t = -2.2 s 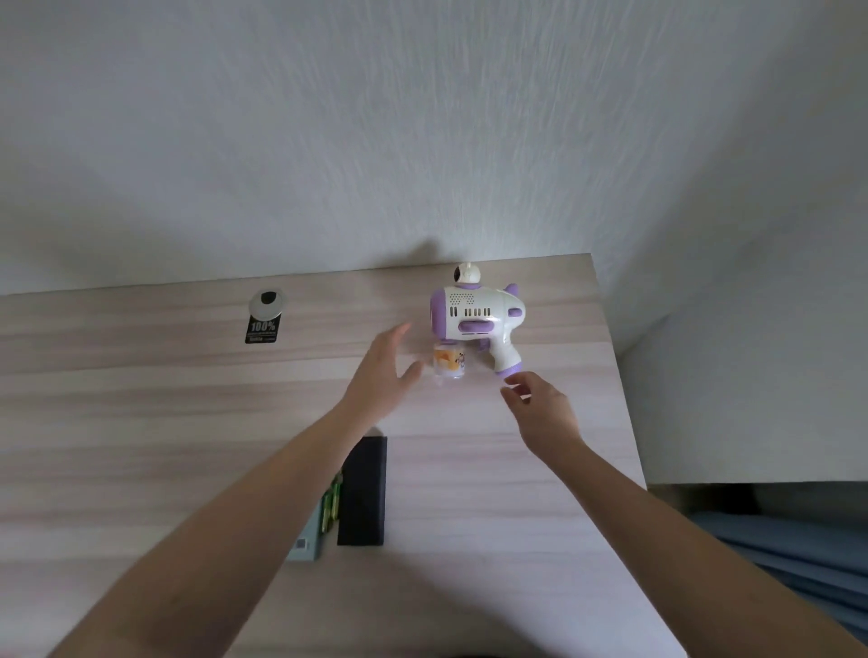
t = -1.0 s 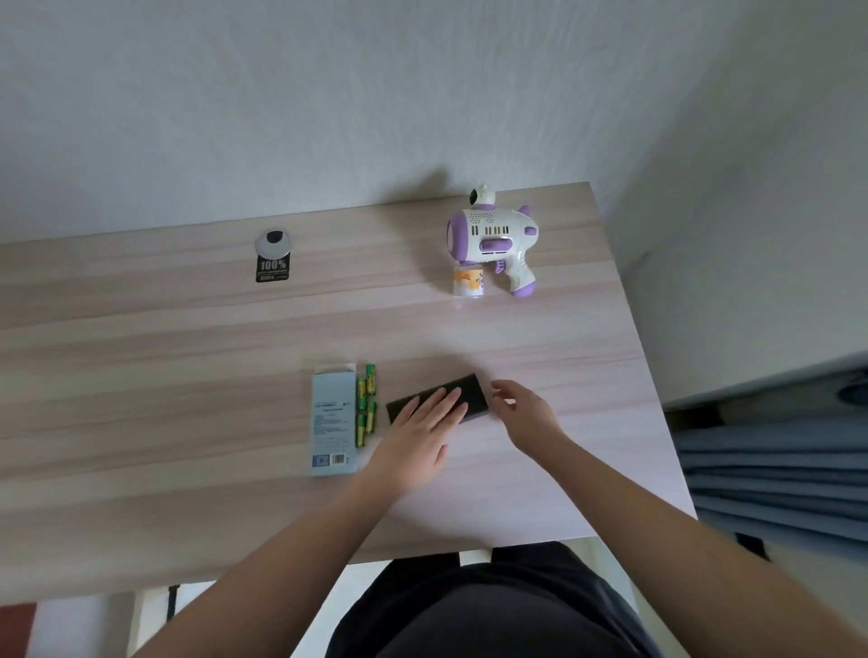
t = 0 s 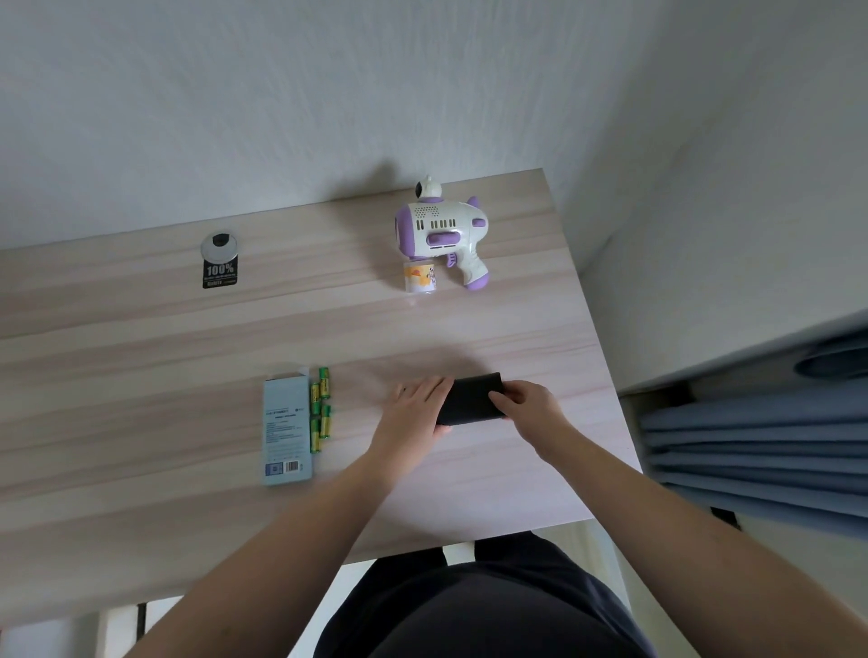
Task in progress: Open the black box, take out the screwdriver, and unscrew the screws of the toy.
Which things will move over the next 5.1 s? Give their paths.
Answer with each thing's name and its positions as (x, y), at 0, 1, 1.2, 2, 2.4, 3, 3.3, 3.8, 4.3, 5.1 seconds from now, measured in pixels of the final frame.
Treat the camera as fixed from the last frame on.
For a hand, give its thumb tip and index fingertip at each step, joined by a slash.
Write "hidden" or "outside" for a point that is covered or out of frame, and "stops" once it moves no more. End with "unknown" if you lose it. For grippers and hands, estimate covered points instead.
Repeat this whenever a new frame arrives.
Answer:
black box sleeve: (453, 402) (455, 399) (455, 400) (427, 397) (410, 401) (408, 403) (403, 405) (379, 418) (362, 441) (324, 408)
black screwdriver bit tray: hidden hidden hidden (483, 394) (471, 396) (470, 396) (469, 394) (454, 399) (444, 409) (461, 410)
silver screwdriver: hidden hidden hidden hidden hidden hidden hidden (446, 388) (437, 398) (444, 409)
left hand: (446, 422)/(447, 376) (461, 431)/(449, 385) (465, 427)/(455, 379) (444, 423)/(439, 381) (429, 420)/(426, 378) (452, 420)/(441, 376) (447, 418)/(438, 376) (422, 430)/(411, 386) (404, 452)/(390, 410) (352, 395)/(330, 357)

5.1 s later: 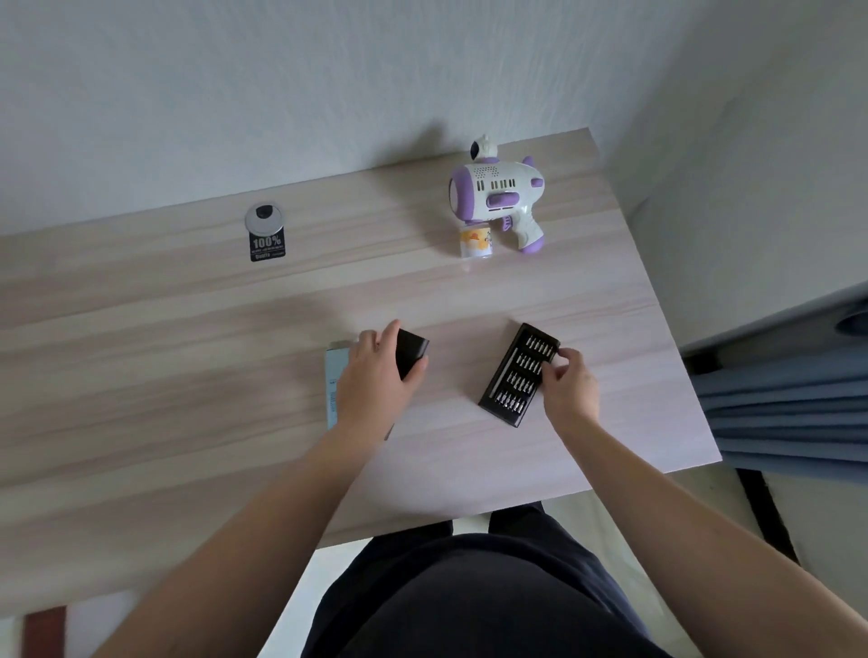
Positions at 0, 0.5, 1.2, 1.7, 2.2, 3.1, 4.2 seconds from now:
black box sleeve: (393, 373) (325, 417) (346, 388) (340, 402) stops
black screwdriver bit tray: (519, 373) (483, 382) (469, 390) stops
silver screwdriver: (503, 372) (470, 391) (456, 394) (456, 394) (456, 394) (456, 391) (465, 369)
left hand: (421, 359)/(394, 323) (341, 383)/(304, 369) (373, 375)/(342, 353) (447, 399)/(438, 373) (467, 413)/(450, 358) (464, 404)/(447, 366) (468, 373)/(467, 363)
right hand: (549, 365)/(557, 355) (507, 361)/(503, 355) (493, 372)/(490, 367) (478, 374)/(474, 368) (475, 378)/(469, 367) (469, 368)/(472, 370) (481, 349)/(479, 351)

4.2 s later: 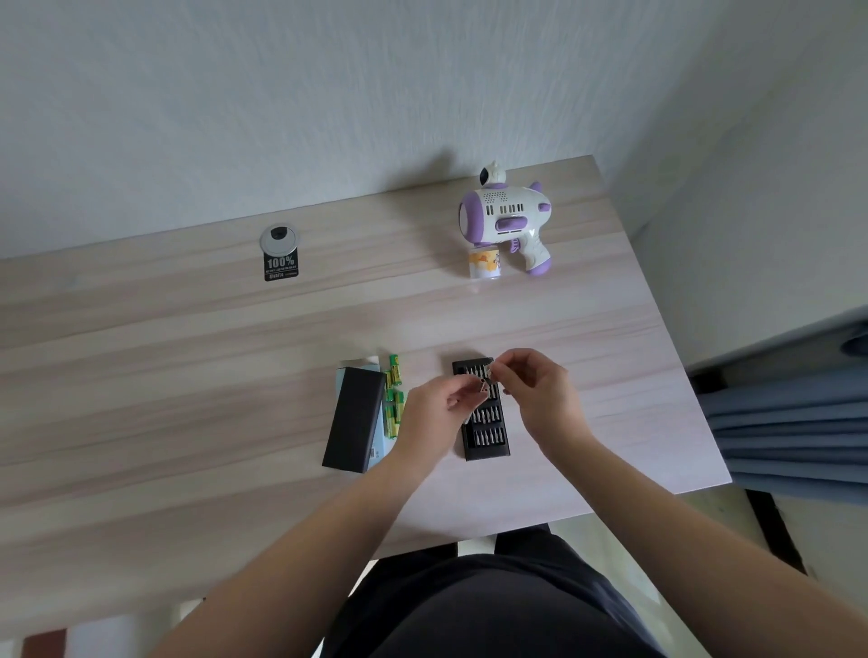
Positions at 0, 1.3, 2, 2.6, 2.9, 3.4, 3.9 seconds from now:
silver screwdriver: (479, 388) (482, 382) (462, 376) (545, 324) (568, 278) (562, 183) (545, 183)
left hand: (481, 392)/(480, 382) (484, 390)/(488, 378) (459, 358)/(455, 355) (533, 314)/(536, 317) (511, 272)/(523, 278) (494, 212)/(467, 193) (508, 213)/(479, 194)
right hand: (495, 369)/(493, 370) (497, 376)/(494, 379) (478, 386)/(458, 402) (552, 336)/(545, 329) (580, 286)/(563, 287) (576, 191)/(557, 203) (557, 194)/(541, 203)

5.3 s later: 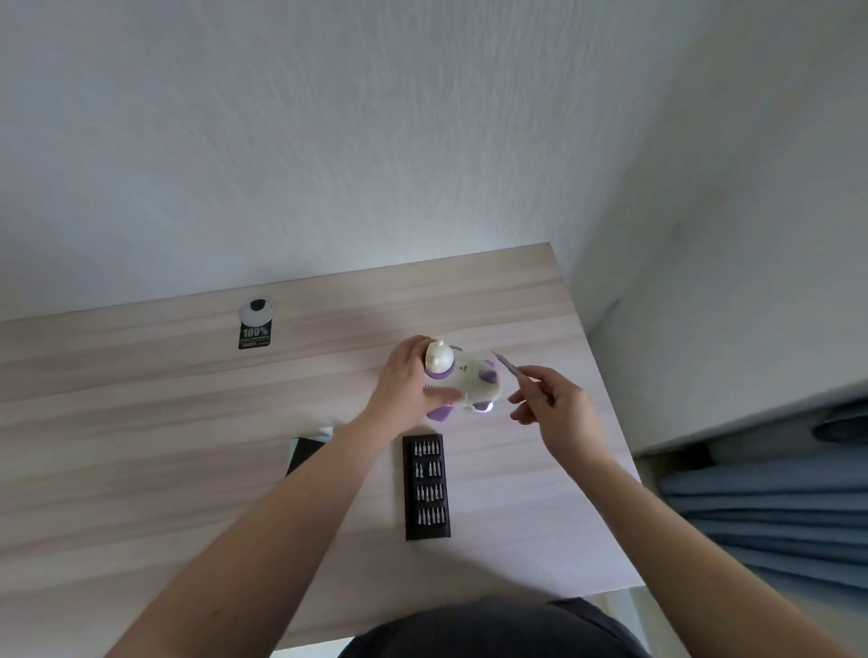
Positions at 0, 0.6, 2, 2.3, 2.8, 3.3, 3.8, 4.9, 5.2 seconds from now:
silver screwdriver: (515, 372) (482, 373) (444, 359) (447, 360) (452, 361) (457, 362) (451, 365) (472, 358) (463, 363)
right hand: (523, 379)/(515, 376) (479, 372)/(485, 372) (459, 351)/(475, 358) (454, 349)/(482, 364) (460, 353)/(475, 365) (469, 362)/(456, 350) (471, 354)/(471, 355) (469, 366)/(469, 369) (463, 370)/(461, 375)

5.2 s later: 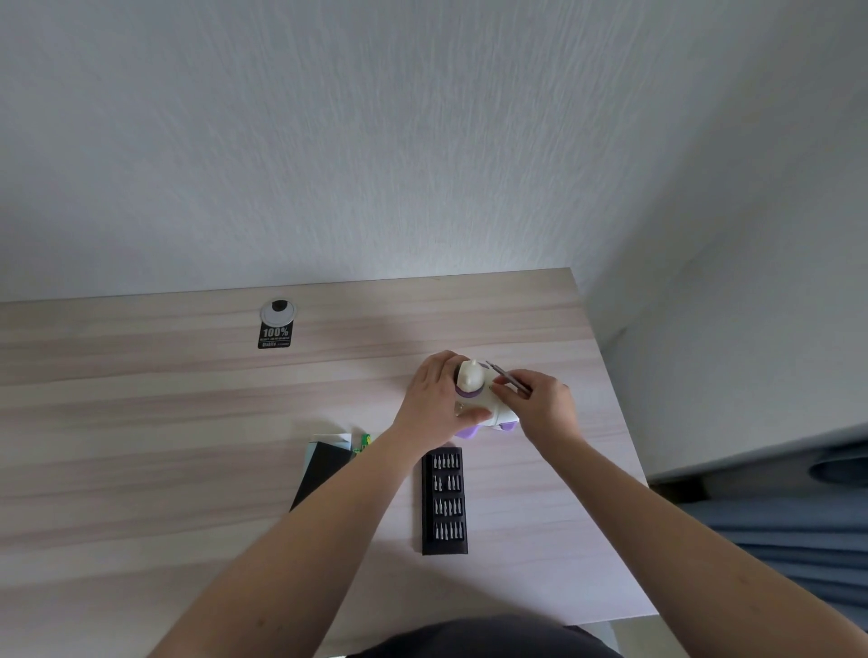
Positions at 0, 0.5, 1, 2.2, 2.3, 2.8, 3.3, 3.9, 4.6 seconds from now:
silver screwdriver: (509, 377) (504, 377) (516, 374) (492, 472) (490, 473) (507, 479) (481, 501) stops
right hand: (499, 385)/(497, 389) (497, 385)/(495, 392) (508, 383)/(507, 393) (483, 476)/(482, 482) (483, 476)/(481, 484) (512, 487)/(504, 482) (487, 508)/(490, 500) (546, 423)/(544, 413) (495, 385)/(500, 376)

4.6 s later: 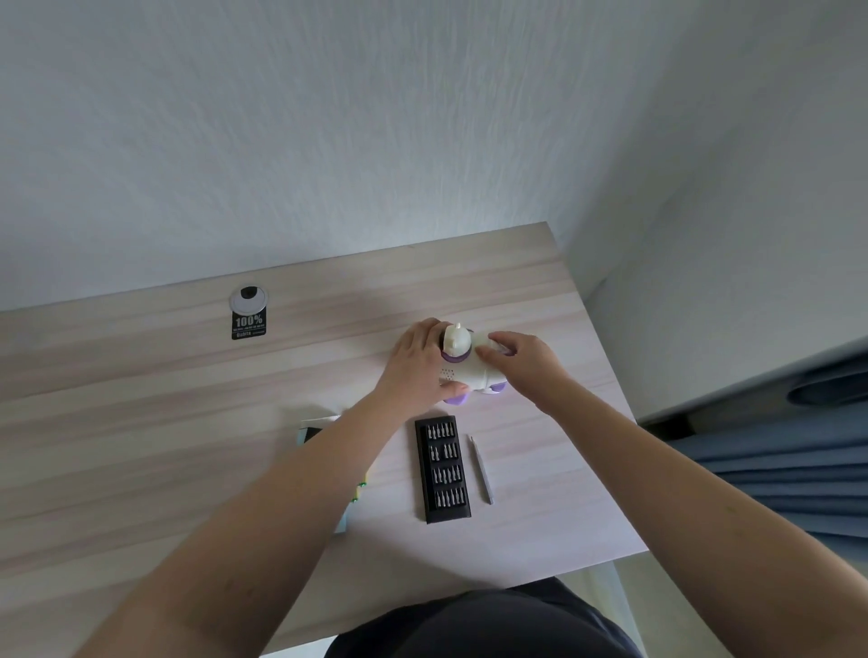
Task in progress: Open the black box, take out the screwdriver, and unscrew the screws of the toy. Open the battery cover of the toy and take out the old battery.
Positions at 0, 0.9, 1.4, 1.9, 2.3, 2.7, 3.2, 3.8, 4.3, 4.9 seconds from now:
white and purple battery cover: (499, 347) hidden hidden hidden hidden hidden hidden (505, 346) (509, 406) (513, 467)
right hand: (481, 348)/(486, 338) (478, 346)/(480, 351) (473, 342)/(481, 357) (475, 348)/(469, 326) (482, 352)/(483, 345) (485, 353)/(486, 344) (481, 352)/(478, 344) (504, 339)/(498, 344) (544, 392)/(533, 394) (506, 473)/(511, 436)

